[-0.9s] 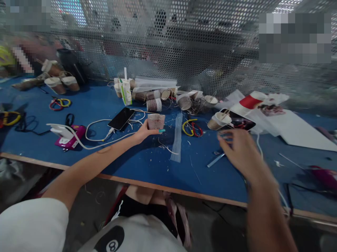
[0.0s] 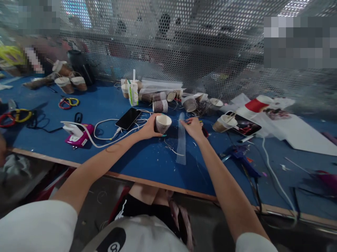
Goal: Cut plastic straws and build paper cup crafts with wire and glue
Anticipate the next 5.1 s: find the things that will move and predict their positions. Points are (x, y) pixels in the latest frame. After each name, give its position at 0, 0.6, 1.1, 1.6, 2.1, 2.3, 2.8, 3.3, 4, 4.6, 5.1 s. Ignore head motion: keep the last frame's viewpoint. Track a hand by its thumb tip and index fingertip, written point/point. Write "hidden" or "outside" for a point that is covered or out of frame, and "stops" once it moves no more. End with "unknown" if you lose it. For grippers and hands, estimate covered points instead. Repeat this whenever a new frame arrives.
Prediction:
twine-wrapped paper cup: (163, 124) (164, 124) (165, 126) (164, 129) (165, 128) (165, 128) (166, 129) (166, 129) (167, 132) (167, 138) (169, 139)
translucent white ribbon strip: (182, 139) (196, 137) (234, 129) (205, 143) (197, 144) (195, 143) (197, 142) (197, 142) (197, 139) (200, 146) (206, 145)
left hand: (163, 136)/(162, 116) (163, 136)/(161, 117) (164, 137)/(160, 120) (163, 144)/(165, 121) (158, 140)/(165, 126) (157, 140)/(165, 127) (162, 142)/(165, 130) (161, 135)/(165, 133) (163, 130)/(163, 132) (165, 134)/(169, 127) (166, 133)/(171, 129)

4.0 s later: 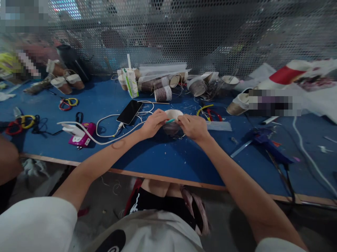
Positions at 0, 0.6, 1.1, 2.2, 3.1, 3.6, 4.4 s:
twine-wrapped paper cup: (173, 122) (174, 129) stops
translucent white ribbon strip: (209, 126) (214, 134) (221, 132) (218, 130) stops
left hand: (168, 120)/(169, 123) (171, 125)/(174, 116) (172, 123)/(177, 119) (174, 124)/(177, 122) (169, 120)/(178, 119) (170, 116)/(176, 115) (171, 120)/(176, 112)
right hand: (176, 120)/(177, 121) (179, 119)/(179, 121) (181, 130)/(183, 117) (178, 128)/(184, 126) stops

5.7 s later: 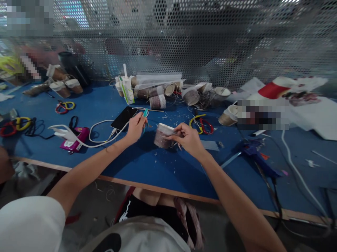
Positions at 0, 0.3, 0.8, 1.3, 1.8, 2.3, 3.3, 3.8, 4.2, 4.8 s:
twine-wrapped paper cup: (164, 137) (169, 129) (167, 132) (166, 135) (166, 139) (166, 138) (167, 143) (168, 138) (166, 138) (167, 142)
translucent white ribbon strip: (204, 144) (211, 145) (205, 146) (172, 133) (174, 132) (180, 132) (171, 137) (170, 134) (170, 132) (169, 136)
left hand: (147, 113)/(145, 123) (150, 118)/(146, 126) (165, 143)/(168, 121) (163, 146)/(165, 125) (162, 151)/(167, 123) (161, 148)/(165, 121) (161, 158)/(165, 126) (164, 153)/(167, 123) (166, 148)/(172, 128) (164, 156)/(169, 129)
right hand: (166, 136)/(176, 133) (172, 131)/(182, 130) (164, 133)/(172, 132) (174, 130)/(174, 124) (176, 129)/(175, 124) (178, 132)/(177, 127) (176, 134)/(177, 134) (173, 135)/(177, 139) (167, 135)/(171, 140) (172, 135)/(171, 137)

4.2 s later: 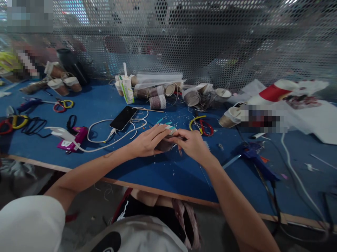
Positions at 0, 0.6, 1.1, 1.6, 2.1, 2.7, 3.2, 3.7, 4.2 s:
translucent white ribbon strip: (170, 134) (169, 138) (169, 140) (167, 141) (169, 135) (169, 134) (169, 137) stops
left hand: (166, 149)/(172, 130) (164, 158)/(169, 131) (162, 163)/(167, 132) (162, 148)/(162, 140) (164, 156)/(169, 131) (165, 150)/(169, 127) (165, 153)/(168, 128) (162, 159)/(167, 130) (161, 160)/(165, 130)
right hand: (167, 137)/(171, 141) (172, 137)/(171, 139) (174, 140)/(175, 143) (170, 140)/(173, 144) (169, 137)/(173, 142) (169, 136)/(172, 125) (174, 135)/(173, 129) (175, 139)/(174, 138) (174, 140)/(175, 142)

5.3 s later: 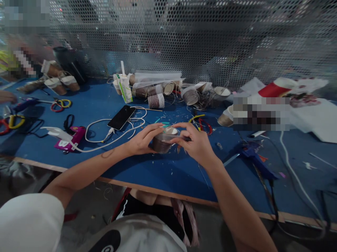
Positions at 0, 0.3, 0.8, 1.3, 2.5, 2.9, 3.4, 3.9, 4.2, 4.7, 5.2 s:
left hand: (162, 151)/(164, 128) (161, 151)/(162, 126) (162, 150)/(158, 127) (159, 157)/(157, 130) (164, 149)/(165, 126) (164, 150)/(164, 126) (163, 157)/(162, 127) (161, 160)/(160, 130) (161, 162)/(159, 131) (160, 165)/(162, 129) (160, 147)/(160, 141)
right hand: (170, 137)/(171, 127) (172, 137)/(175, 126) (174, 134)/(184, 123) (172, 136)/(170, 124) (168, 134)/(170, 123) (177, 130)/(175, 122) (176, 129)/(173, 122) (175, 129)/(169, 123) (172, 131)/(166, 131) (173, 130)/(170, 137) (163, 137)/(167, 141)

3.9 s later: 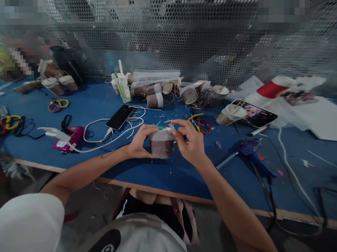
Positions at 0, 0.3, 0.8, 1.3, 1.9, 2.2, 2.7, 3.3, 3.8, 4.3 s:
twine-wrapped paper cup: (162, 143) (161, 144) (162, 142) (163, 140) (163, 141) (163, 141) (165, 134) (164, 132) stops
translucent white ribbon strip: (162, 136) (161, 137) (162, 135) (162, 136) (162, 138) (162, 138) (160, 129) (157, 128) stops
left hand: (160, 159)/(158, 129) (159, 161)/(157, 130) (159, 164)/(160, 128) (159, 146)/(158, 141) (160, 142)/(157, 143) (160, 142)/(160, 141) (158, 135)/(152, 140) (159, 136)/(151, 140) stops
right hand: (173, 129)/(168, 122) (170, 130)/(164, 130) (171, 129)/(169, 136) (162, 136)/(166, 140) (163, 136)/(163, 120) (163, 134)/(161, 121) (173, 132)/(174, 116) (159, 141)/(163, 123) stops

